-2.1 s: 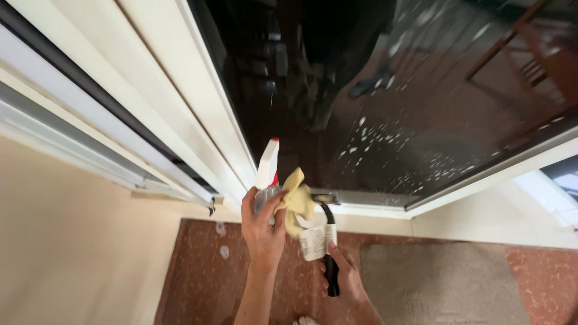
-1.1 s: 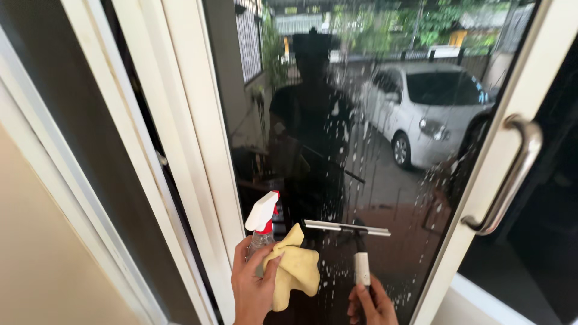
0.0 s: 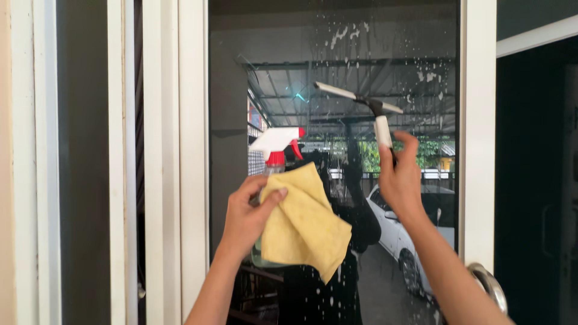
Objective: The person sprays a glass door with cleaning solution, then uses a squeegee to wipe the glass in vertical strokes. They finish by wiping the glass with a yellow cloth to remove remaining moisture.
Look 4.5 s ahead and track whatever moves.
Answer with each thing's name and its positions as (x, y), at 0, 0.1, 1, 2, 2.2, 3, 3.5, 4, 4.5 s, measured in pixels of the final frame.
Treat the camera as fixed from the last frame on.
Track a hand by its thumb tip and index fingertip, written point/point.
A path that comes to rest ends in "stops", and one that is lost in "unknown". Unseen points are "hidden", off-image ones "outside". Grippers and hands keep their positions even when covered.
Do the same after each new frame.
spray bottle with white and red trigger: (275, 172) (278, 158) (284, 94) (284, 89) (284, 89) (287, 100) (291, 112) (287, 115) (287, 119)
yellow cloth: (303, 219) (304, 205) (303, 134) (303, 128) (303, 128) (306, 138) (309, 151) (305, 156) (305, 160)
squeegee with black and white handle: (377, 114) (377, 98) (370, 3) (360, 5) (360, 7) (366, 36) (362, 53) (359, 61) (354, 68)
left hand: (283, 191)/(282, 185) (284, 178)/(283, 171) (289, 109)/(290, 102) (288, 104)/(290, 97) (288, 105)/(289, 97) (292, 115)/(292, 107) (296, 128)/(296, 120) (293, 130)/(292, 123) (294, 135)/(293, 127)
right hand: (382, 147)/(397, 134) (379, 128)/(388, 114) (366, 31)/(377, 9) (357, 29)/(365, 1) (359, 34)/(364, 5) (364, 54)/(368, 25) (359, 77)/(367, 49) (357, 90)/(363, 62) (352, 99)/(358, 70)

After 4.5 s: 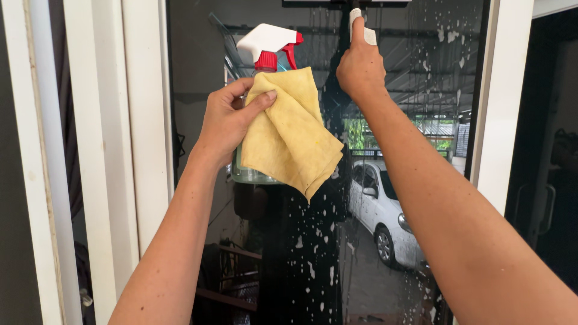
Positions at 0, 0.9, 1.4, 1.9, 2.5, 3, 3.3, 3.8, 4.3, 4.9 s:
spray bottle with white and red trigger: (266, 72) (249, 78) (246, 104) (251, 131) (248, 157) (252, 177) (255, 192) (250, 220) (249, 257) (254, 293)
yellow cloth: (289, 131) (276, 137) (273, 163) (279, 193) (276, 221) (280, 240) (283, 256) (278, 286) outside outside
squeegee with black and white handle: (355, 12) (333, 46) (335, 75) (345, 100) (347, 129) (354, 146) (357, 163) (354, 190) (352, 217) (357, 251)
left hand: (274, 95)/(273, 85) (259, 102)/(258, 95) (254, 129)/(254, 119) (260, 158)/(259, 146) (256, 186)/(257, 174) (260, 207)/(259, 196) (263, 221)/(262, 210) (256, 252)/(257, 238) (254, 289)/(255, 275) outside/(261, 313)
right hand: (349, 55)/(359, 16) (329, 93)/(338, 53) (330, 122)/(340, 84) (340, 144)/(352, 110) (343, 175)/(355, 141) (349, 193)/(362, 160) (353, 211)/(364, 178) (349, 238)/(361, 205) (350, 268)/(360, 235) (354, 306)/(364, 272)

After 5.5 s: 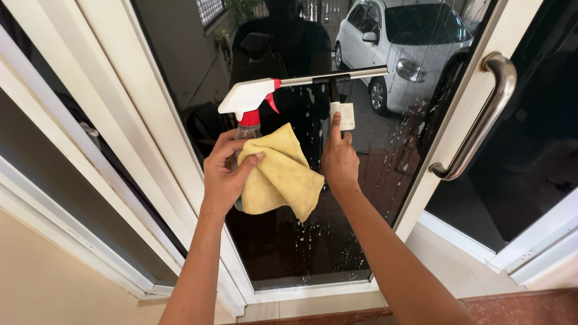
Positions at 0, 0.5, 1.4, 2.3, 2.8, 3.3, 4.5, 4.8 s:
spray bottle with white and red trigger: (248, 132) (248, 163) (250, 201) (255, 224) (256, 238) (256, 248) (262, 263) (264, 264)
yellow cloth: (280, 173) (278, 200) (278, 233) (280, 249) (280, 260) (279, 267) (283, 279) (284, 279)
squeegee with black and white handle: (334, 97) (333, 114) (326, 148) (323, 177) (321, 191) (321, 201) (323, 220) (323, 225)
left hand: (261, 155)/(258, 143) (261, 186)/(258, 173) (263, 222)/(259, 211) (268, 242)/(265, 232) (269, 255)/(265, 244) (268, 266)/(265, 254) (274, 280)/(271, 270) (275, 281)/(273, 270)
right hand: (330, 140)/(341, 113) (326, 158)/(338, 133) (320, 189)/(331, 167) (317, 215)/(328, 196) (316, 228)/(326, 210) (317, 236)/(326, 218) (319, 253)/(325, 237) (319, 257)/(325, 241)

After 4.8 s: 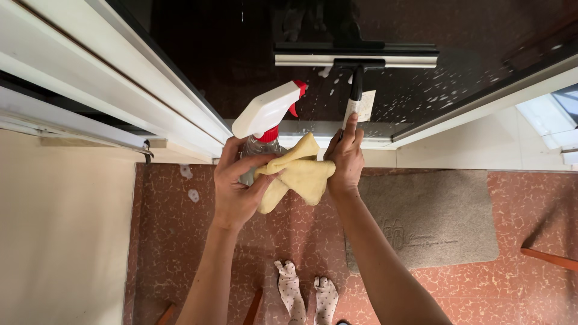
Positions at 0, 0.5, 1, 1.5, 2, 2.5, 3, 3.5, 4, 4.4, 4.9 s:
spray bottle with white and red trigger: (262, 146) (270, 152) (282, 154) (292, 156) (296, 163) (298, 170) (297, 172) (298, 174) (298, 176) (298, 177) (284, 170)
yellow cloth: (294, 172) (298, 177) (308, 176) (315, 173) (316, 177) (317, 184) (316, 184) (315, 186) (315, 187) (316, 188) (310, 180)
squeegee with black and white handle: (357, 88) (361, 95) (359, 101) (356, 112) (348, 123) (346, 131) (341, 137) (337, 145) (340, 149) (341, 146) (346, 165)
left hand: (279, 173)/(278, 157) (285, 178)/(283, 163) (297, 175)/(296, 163) (306, 174)/(304, 163) (308, 179)/(305, 169) (309, 186)/(307, 176) (308, 186)/(306, 179) (308, 188)/(306, 179) (307, 189)/(306, 181) (308, 190)/(306, 182) (298, 182)/(294, 174)
right hand: (337, 134)/(357, 115) (341, 136)/(361, 121) (343, 139)/(358, 126) (341, 149)/(354, 136) (334, 157)/(348, 143) (334, 162)/(345, 148) (330, 163)/(341, 154) (323, 172)/(338, 156) (330, 173)/(343, 162) (333, 174)/(343, 159) (341, 195)/(350, 180)

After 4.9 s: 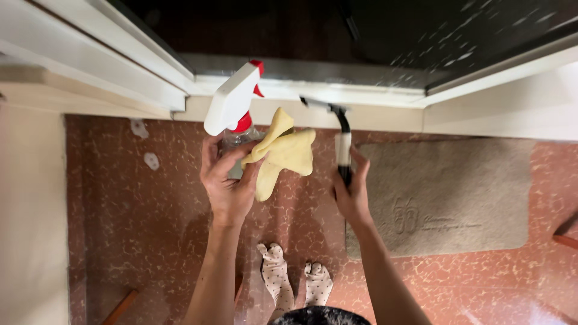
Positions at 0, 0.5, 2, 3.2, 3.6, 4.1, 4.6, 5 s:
spray bottle with white and red trigger: (238, 135) (236, 98) hidden hidden hidden hidden hidden hidden
yellow cloth: (282, 153) (281, 140) hidden hidden hidden hidden hidden hidden
squeegee with black and white handle: (344, 129) (323, 147) outside hidden hidden hidden hidden hidden
left hand: (264, 155)/(255, 142) (268, 126)/(260, 109) unknown
right hand: (335, 172)/(349, 151) (322, 206)/(339, 176) (441, 95)/outside unknown

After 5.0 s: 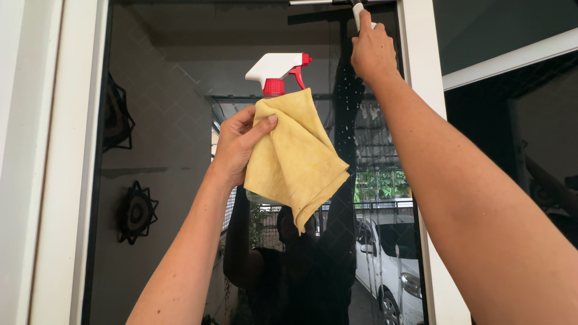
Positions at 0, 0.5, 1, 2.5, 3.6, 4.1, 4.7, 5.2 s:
spray bottle with white and red trigger: (274, 97) (273, 94) (275, 94) (296, 114) (321, 126) (332, 137) (339, 174) (334, 202)
yellow cloth: (294, 155) (295, 154) (297, 154) (316, 178) (342, 199) (358, 216) (369, 264) (371, 303)
squeegee with black and white handle: (358, 8) (357, 15) (351, 15) (359, 61) (388, 92) (396, 105) (410, 143) (412, 170)
left hand: (273, 119)/(279, 110) (274, 117)/(278, 109) (276, 117)/(280, 106) (296, 139)/(299, 127) (322, 153)/(324, 142) (335, 167)/(336, 155) (344, 209)/(343, 191) (340, 244)/(340, 222)
right hand: (357, 42)/(365, 12) (345, 36)/(354, 5) (346, 57)/(350, 5) (356, 116)/(362, 65) (387, 149)/(395, 102) (399, 163)/(406, 116) (415, 204)/(422, 155) (417, 232)/(422, 183)

